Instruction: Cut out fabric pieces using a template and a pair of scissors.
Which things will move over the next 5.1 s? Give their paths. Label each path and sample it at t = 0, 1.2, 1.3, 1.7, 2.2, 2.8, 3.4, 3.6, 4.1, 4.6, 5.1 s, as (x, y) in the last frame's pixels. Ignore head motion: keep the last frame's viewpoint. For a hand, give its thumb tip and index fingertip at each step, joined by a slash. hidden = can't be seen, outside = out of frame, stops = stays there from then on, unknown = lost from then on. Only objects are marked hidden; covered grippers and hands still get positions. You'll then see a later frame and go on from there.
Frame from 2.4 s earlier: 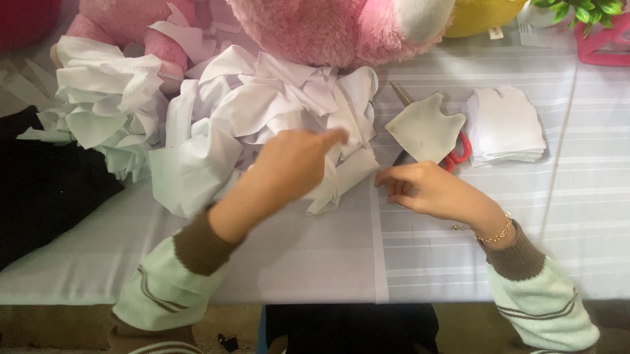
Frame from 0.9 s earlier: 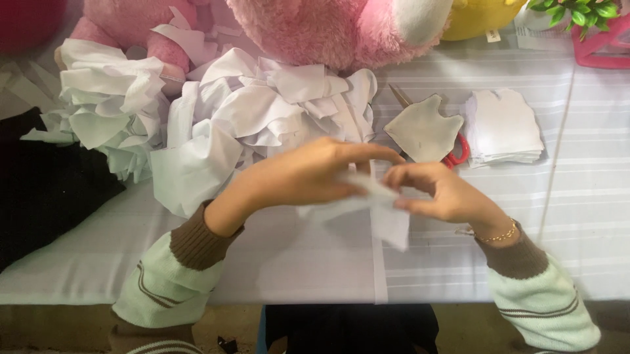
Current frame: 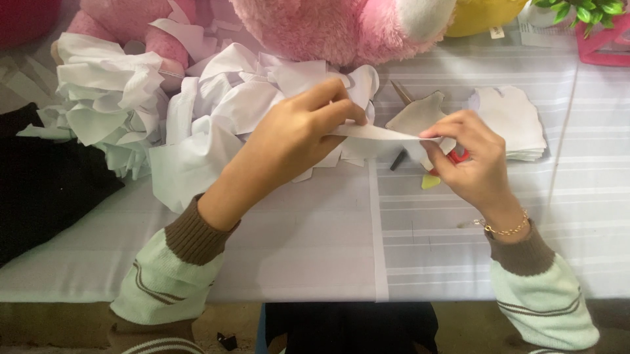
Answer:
white fabric piece: (382, 144) (382, 211) (382, 211) (381, 211) (389, 217) (375, 233) (378, 228) (372, 239) (387, 203) (382, 246) (393, 262)
gray vest-shaped template: (418, 118) (419, 129) (419, 129) (399, 134) (365, 200) (368, 198) (365, 194) (358, 203) (353, 203) (349, 211) (361, 224)
left hand: (346, 130)/(357, 119) (351, 209)/(363, 191) (345, 212)/(357, 190) (337, 206)/(347, 193) (319, 222)/(319, 209) (315, 229)/(323, 237) (320, 233)/(326, 239) (344, 264)/(345, 258) (325, 193)/(325, 183) (319, 181)/(314, 175) (341, 185)/(326, 179)
right hand: (422, 140)/(422, 136) (410, 169)/(412, 133) (412, 170)/(411, 127) (422, 160)/(398, 143) (387, 239)/(372, 212) (421, 226)/(428, 226) (416, 208)/(411, 210) (394, 197)/(387, 194) (375, 183)/(376, 156) (359, 237)/(360, 182) (374, 223)/(367, 195)

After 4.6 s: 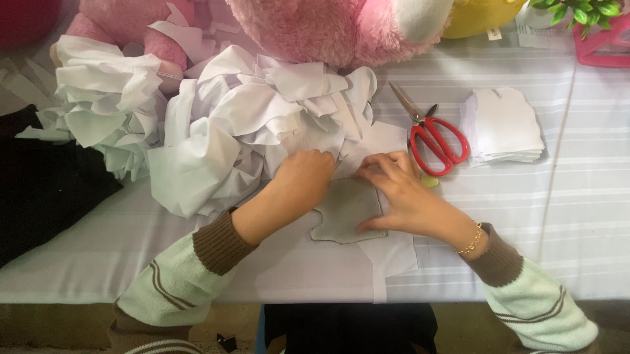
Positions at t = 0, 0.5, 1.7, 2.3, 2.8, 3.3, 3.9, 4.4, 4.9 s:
white fabric piece: (382, 246) (394, 262) (373, 243) (371, 240) (370, 253) stops
gray vest-shaped template: (349, 210) (361, 224) (360, 199) (363, 199) (362, 212) stops
left hand: (319, 180)/(315, 175) (341, 185)/(326, 179) (318, 174)/(309, 175) (325, 198)/(314, 183) (321, 217)/(313, 198) (336, 175)/(353, 169) (330, 201)/(348, 172) (320, 229)/(354, 168) (327, 187)/(342, 161)
right hand: (359, 237)/(360, 182) (375, 223)/(367, 195) (379, 190)/(394, 217) (399, 232)/(427, 232) (402, 255)/(407, 257) (373, 243)/(354, 203) (377, 253)/(361, 195) (380, 252)/(373, 177) (378, 243)/(376, 174)

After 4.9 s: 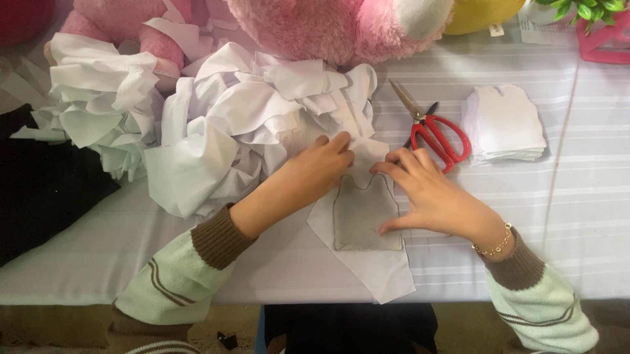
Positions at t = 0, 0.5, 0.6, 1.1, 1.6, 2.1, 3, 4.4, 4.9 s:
white fabric piece: (369, 256) (372, 259) (372, 259) (377, 261) (379, 256) (381, 258) (381, 255) (374, 213) (380, 255)
gray vest-shaped template: (366, 214) (367, 216) (368, 217) (374, 220) (381, 217) (386, 218) (390, 216) (403, 137) (392, 208)
red-handled scissors: (426, 124) (426, 124) (426, 124) (431, 114) (434, 108) stops
black pen: (408, 144) (408, 144) (408, 144) (403, 152) (409, 141) (418, 117) (411, 137) stops
left hand: (328, 186)/(343, 160) (310, 218)/(325, 209) (307, 224)/(323, 213) (326, 231)/(341, 215) (382, 236)/(374, 188) (389, 247)/(390, 185) (388, 232)/(388, 177) (405, 280)/(395, 283) (343, 167)/(357, 169)
right hand: (379, 242)/(377, 172) (383, 209)/(385, 194) (392, 184)/(392, 175) (413, 151)/(411, 142) (407, 156)/(407, 134) (388, 161)/(390, 147) (399, 159)/(404, 149) (425, 133)/(436, 125) (411, 188)/(400, 169)

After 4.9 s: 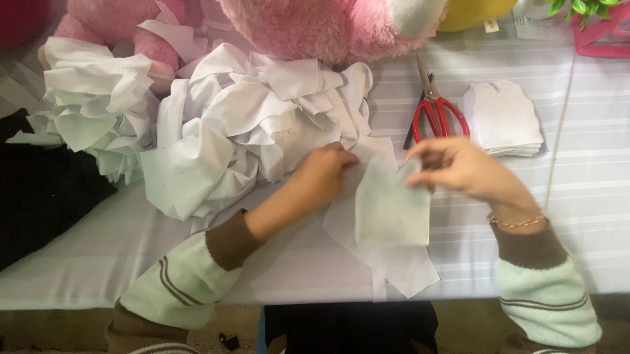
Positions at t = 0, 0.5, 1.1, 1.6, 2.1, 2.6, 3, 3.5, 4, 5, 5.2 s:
white fabric piece: (380, 252) (381, 251) (380, 250) (382, 250) (382, 250) (382, 250) (382, 250) (382, 250) (382, 250) (382, 250) (396, 262)
gray vest-shaped template: (392, 205) (377, 208) stops
left hand: (342, 165)/(357, 167) (342, 172)/(358, 168) (351, 191)/(357, 169) (352, 192)/(354, 179) (364, 194)/(366, 178) (366, 190)/(368, 168) (365, 190)/(365, 164) (370, 186)/(373, 173) (366, 183)/(372, 178) (374, 230)/(368, 182) (389, 254)/(391, 223)
right hand: (410, 185)/(399, 166) (387, 190)/(383, 168) (391, 200)/(396, 190) (391, 238)/(392, 220) (390, 241)/(393, 220) (390, 240)/(392, 220) (389, 239)/(392, 218) (389, 239)/(393, 219) (402, 173)/(398, 167) (395, 202)/(389, 164) (392, 211)/(385, 163)

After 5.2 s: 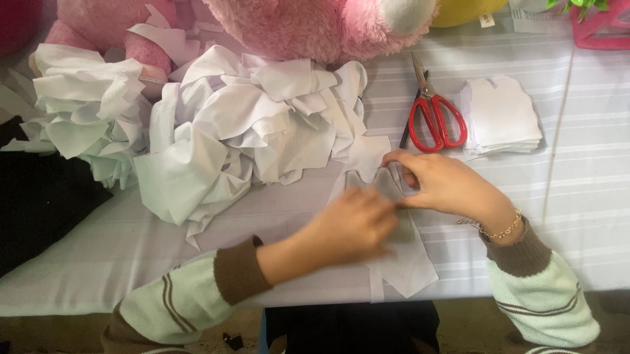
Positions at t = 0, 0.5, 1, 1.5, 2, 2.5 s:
white fabric piece: (396, 262) (369, 162) (346, 212) (342, 210) (381, 251) (346, 213)
gray vest-shaped template: (384, 186) (384, 186) (383, 210) (382, 206) (380, 208) (384, 212)
left hand: (388, 254)/(390, 222) (406, 271)/(395, 280) (410, 292)/(392, 291) (400, 303)/(422, 271) (384, 350)/(374, 342) (405, 275)/(397, 280)
right hand: (390, 210)/(383, 163) (391, 163)/(389, 142) (405, 163)/(410, 161) (405, 149)/(403, 140) (379, 189)/(391, 176) (388, 206)/(401, 189)

